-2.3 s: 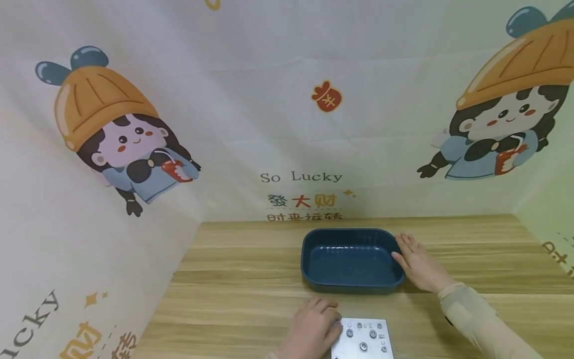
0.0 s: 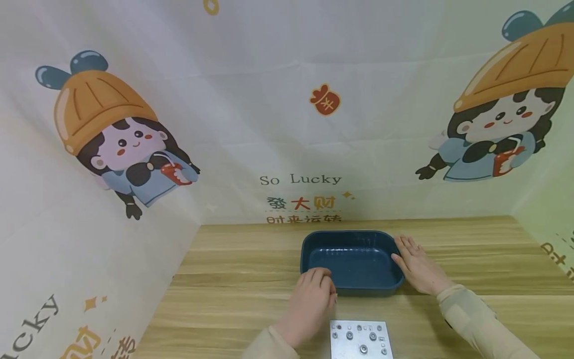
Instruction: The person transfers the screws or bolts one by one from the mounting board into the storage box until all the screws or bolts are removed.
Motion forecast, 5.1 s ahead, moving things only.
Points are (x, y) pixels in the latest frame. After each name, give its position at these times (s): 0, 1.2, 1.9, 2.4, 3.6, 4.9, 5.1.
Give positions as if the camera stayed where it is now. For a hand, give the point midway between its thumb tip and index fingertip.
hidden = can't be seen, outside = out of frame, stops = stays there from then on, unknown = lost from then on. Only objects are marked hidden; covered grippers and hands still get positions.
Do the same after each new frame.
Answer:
small silver screw: (334, 310) (343, 248) (346, 259) (349, 267) stops
small silver screw: (359, 327) (359, 327) (359, 327) (359, 327) hidden (356, 309) (352, 295)
left hand: (322, 283) (329, 239) (331, 249) (332, 240) (350, 304) (345, 291) (340, 277)

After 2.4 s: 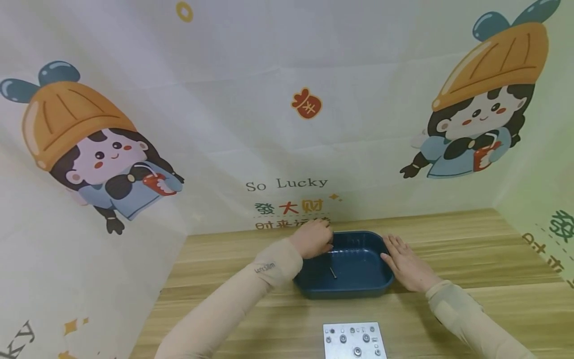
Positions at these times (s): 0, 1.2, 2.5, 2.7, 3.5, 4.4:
small silver screw: (352, 330) hidden (347, 312) (343, 298) (338, 247) (337, 252)
left hand: (321, 243) (342, 307) (336, 294) (331, 281) (327, 235) (328, 245)

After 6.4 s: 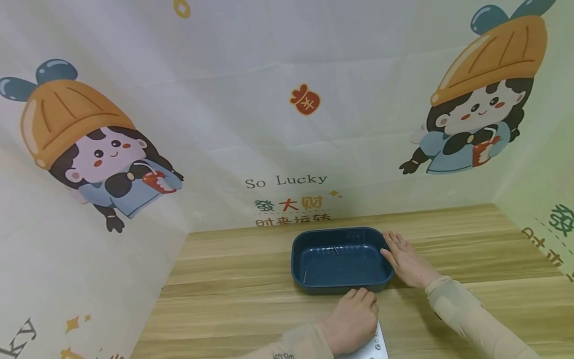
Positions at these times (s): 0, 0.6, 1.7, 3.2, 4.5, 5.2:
small silver screw: hidden hidden (343, 264) hidden (327, 252) (327, 252)
left hand: (360, 302) (361, 296) (333, 251) (328, 251) (319, 321) (319, 317)

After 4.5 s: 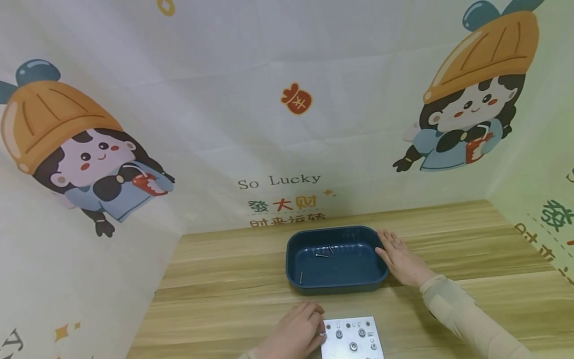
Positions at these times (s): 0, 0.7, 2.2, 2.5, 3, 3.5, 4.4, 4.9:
small silver screw: hidden (323, 335) (304, 240) (313, 234) (315, 245) (305, 257) stops
left hand: (314, 322) (314, 318) (302, 231) (307, 226) (311, 237) (313, 235) (342, 296) (342, 328)

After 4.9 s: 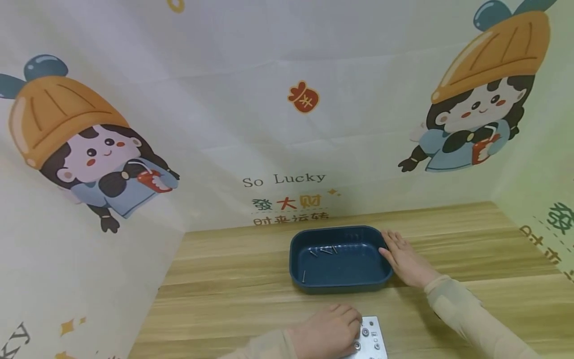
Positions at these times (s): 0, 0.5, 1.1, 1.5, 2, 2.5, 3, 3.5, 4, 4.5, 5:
large silver bolt: (357, 346) (357, 343) (357, 342) (350, 317) (333, 262) (331, 252) (329, 255) stops
left hand: (345, 327) (346, 328) (346, 322) (339, 301) (324, 255) (321, 243) (320, 243) (319, 239) (327, 260) (356, 303) (364, 330)

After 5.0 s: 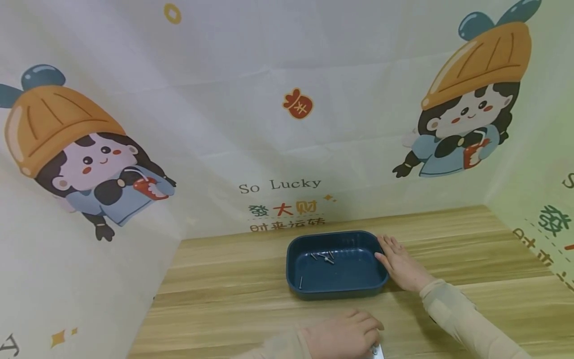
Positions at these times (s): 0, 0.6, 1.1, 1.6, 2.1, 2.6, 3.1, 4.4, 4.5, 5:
medium silver bolt: (374, 351) (375, 350) (373, 348) (349, 307) (318, 253) (317, 253) (314, 260) stops
left hand: (362, 335) (363, 338) (361, 330) (337, 290) (311, 243) (311, 239) (312, 244) (346, 318) (352, 329) (366, 352)

